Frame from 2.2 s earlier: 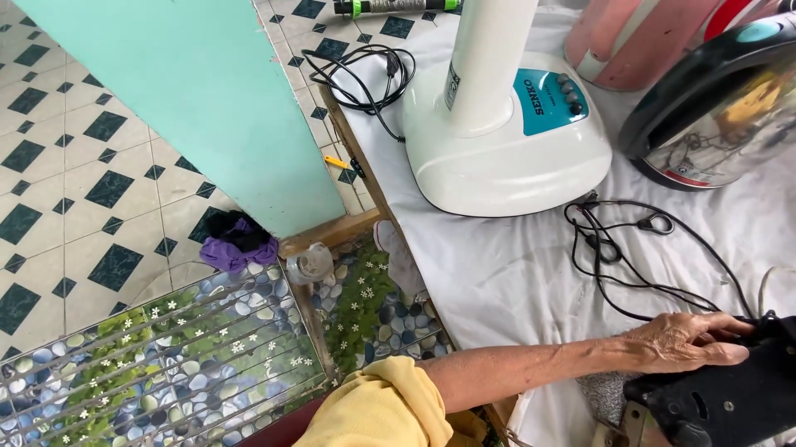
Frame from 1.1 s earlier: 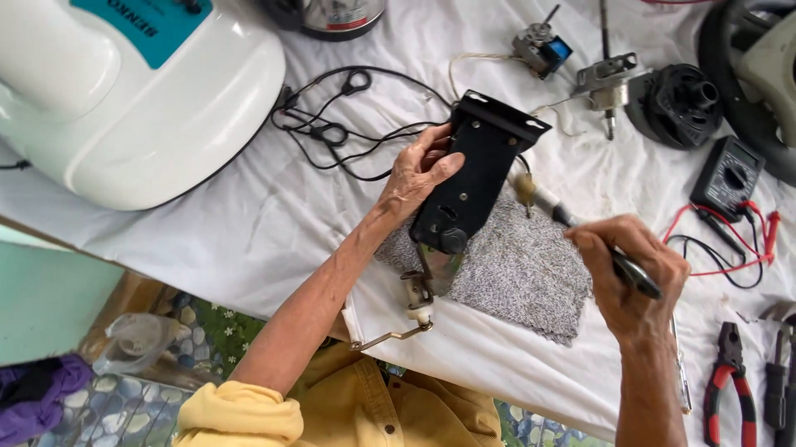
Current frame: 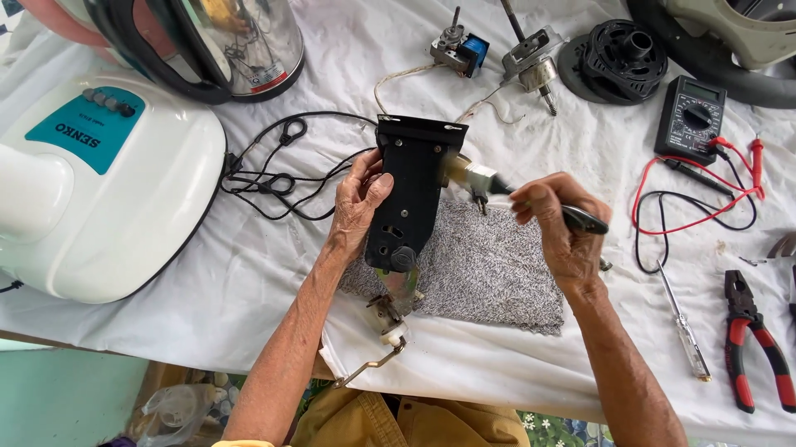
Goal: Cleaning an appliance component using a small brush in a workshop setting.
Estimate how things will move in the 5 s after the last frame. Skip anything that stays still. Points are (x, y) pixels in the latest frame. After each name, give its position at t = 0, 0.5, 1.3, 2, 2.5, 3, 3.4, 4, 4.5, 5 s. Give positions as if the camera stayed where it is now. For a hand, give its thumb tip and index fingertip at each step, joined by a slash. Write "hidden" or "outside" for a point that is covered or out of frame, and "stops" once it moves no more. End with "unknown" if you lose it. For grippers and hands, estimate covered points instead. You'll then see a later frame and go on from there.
small paintbrush with dark handle: (520, 195) (498, 195) (496, 212) (472, 168) (459, 207) (446, 235) (410, 247) (457, 218) (474, 240) (494, 298)
right hand: (528, 181)/(513, 196) (486, 204)/(485, 202) (498, 212)/(496, 219) (467, 179)/(462, 173) (461, 198)/(453, 209) (430, 230)/(443, 240) (387, 246)/(419, 258) (477, 206)/(466, 212) (482, 267)/(478, 254) (521, 301)/(508, 299)

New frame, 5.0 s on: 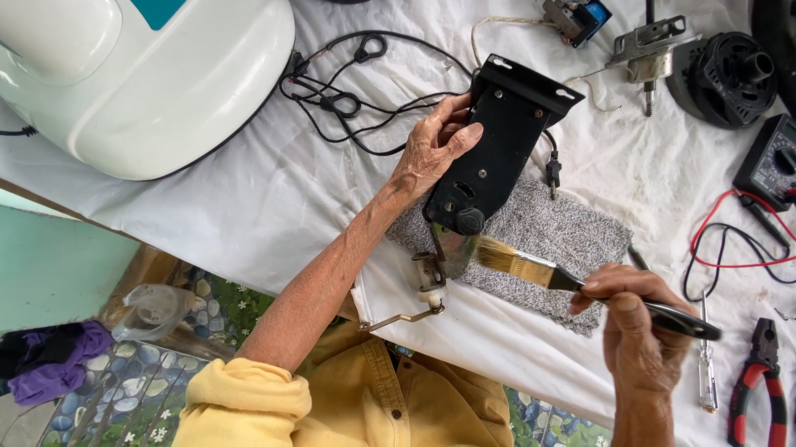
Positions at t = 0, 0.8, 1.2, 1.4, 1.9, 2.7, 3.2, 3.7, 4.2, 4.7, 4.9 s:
small paintbrush with dark handle: (582, 287) (561, 306) (563, 299) (548, 321) (506, 332) (626, 398) (733, 427) (770, 432) (644, 207) (615, 162) (597, 174)
right hand: (618, 298)/(596, 291) (579, 307)/(567, 309) (581, 304)/(567, 301) (561, 318)/(551, 315) (498, 349)/(503, 338) (638, 410)/(637, 418) (781, 428)/outside outside (669, 213)/(659, 210) (617, 182)/(617, 168) (629, 174)/(600, 162)

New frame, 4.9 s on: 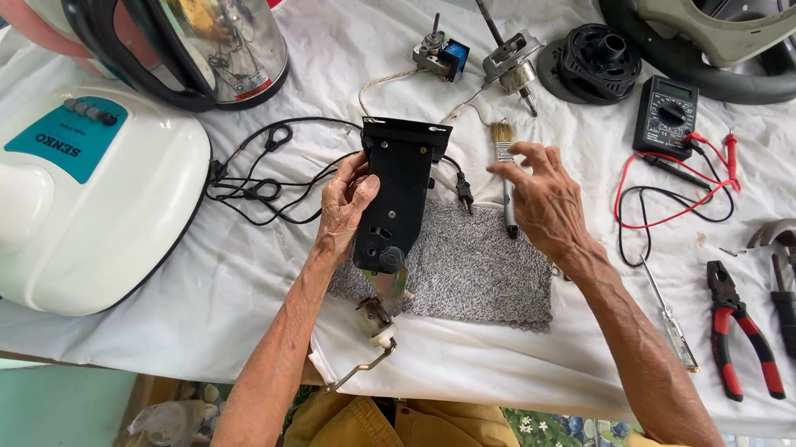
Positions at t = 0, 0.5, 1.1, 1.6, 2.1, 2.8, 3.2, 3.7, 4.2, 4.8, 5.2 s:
small paintbrush with dark handle: (507, 180) (511, 209) (507, 180) (496, 145) (514, 167) (512, 198) (512, 198) (512, 198) (512, 198) (514, 214) (517, 182)
black metal fan mounting bracket: (393, 209) (392, 203) (392, 206) (392, 205) (394, 205) (408, 214) (417, 214) (429, 218) (420, 222) (432, 223) (433, 222)
left hand: (378, 173)/(378, 150) (378, 172)/(377, 148) (377, 173)/(376, 151) (374, 179)/(372, 149) (377, 175)/(371, 150) (354, 175)/(375, 148) (376, 191)/(391, 160) (383, 198)/(405, 177) (377, 198)/(396, 178) (391, 199)/(405, 184) (390, 198)/(407, 182)
right hand: (522, 175)/(495, 172) (462, 138)/(465, 140) (522, 194)/(493, 190) (477, 147)/(502, 133) (493, 168)/(489, 167) (425, 217)/(454, 177) (438, 209)/(460, 180) (452, 217)/(467, 188) (422, 217)/(444, 176) (521, 239)/(500, 231) (520, 175)/(541, 171)

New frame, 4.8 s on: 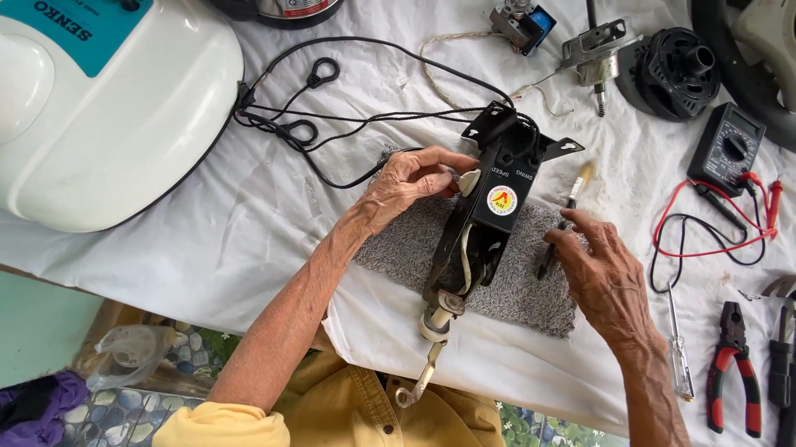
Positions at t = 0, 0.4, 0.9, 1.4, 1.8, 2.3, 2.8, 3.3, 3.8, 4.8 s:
small paintbrush with dark handle: (566, 219) (608, 193) (587, 227) (559, 151) (591, 183) (592, 202) (600, 260) (528, 275) (623, 274) (579, 227)
right hand: (572, 248)/(553, 234) (630, 191)/(660, 193) (594, 240)/(613, 226) (547, 149)/(561, 137) (594, 177)/(608, 169) (597, 195)/(594, 186) (619, 280)/(609, 257) (523, 274)/(521, 266) (669, 273)/(663, 255) (561, 256)/(549, 240)

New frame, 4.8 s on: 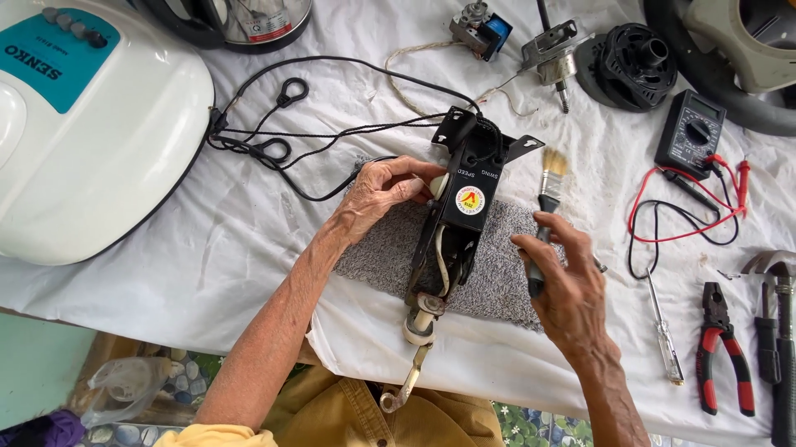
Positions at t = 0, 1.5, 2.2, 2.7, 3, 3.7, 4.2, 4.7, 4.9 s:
small paintbrush with dark handle: (545, 223) (517, 239) stops
black metal fan mounting bracket: (460, 217) (455, 216) (462, 215) (441, 200) (427, 198) (433, 239) (422, 237) stops
black power cord with plug: (298, 124) (297, 131) (309, 134) (303, 134) (293, 133) (317, 142) stops
left hand: (426, 181)/(441, 171) (422, 179)/(429, 143) (365, 136)/(383, 162) (359, 136)/(380, 152) (360, 140)/(376, 151) (411, 193)/(424, 171) (412, 184)/(413, 171) (388, 187)/(409, 176) (406, 179)/(413, 175)
right hand: (533, 253)/(519, 238) (467, 140)/(463, 128) (514, 146)/(506, 144) (511, 107)/(510, 116) (479, 88)/(496, 109) (420, 137)/(426, 145) (507, 187)/(505, 187) (480, 199)/(478, 196) (506, 201)/(501, 188)

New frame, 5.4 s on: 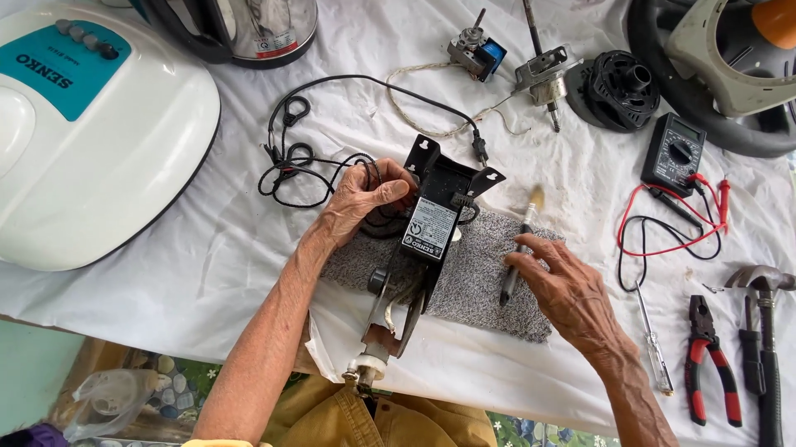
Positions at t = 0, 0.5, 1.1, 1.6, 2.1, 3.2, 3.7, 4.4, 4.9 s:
small paintbrush with dark handle: (521, 246) (513, 181) (484, 219) (471, 208) (527, 273) (554, 298) (539, 278) (544, 272) (592, 307)
black metal fan mounting bracket: (423, 242) (427, 243) (423, 249) (427, 247) (427, 251) (420, 241) (416, 240) (406, 236) (420, 244)
black power cord with plug: (317, 151) (317, 152) (314, 158) (316, 158) (314, 160) (326, 162) (329, 166) (349, 159) (330, 157)
right hand: (536, 267)/(508, 257) (527, 182)/(531, 170) (501, 209)/(495, 200) (485, 191)/(481, 184) (549, 250)/(538, 256) (529, 297)/(527, 289) (516, 293)/(512, 278) (506, 290)/(520, 269) (621, 311)/(591, 304)

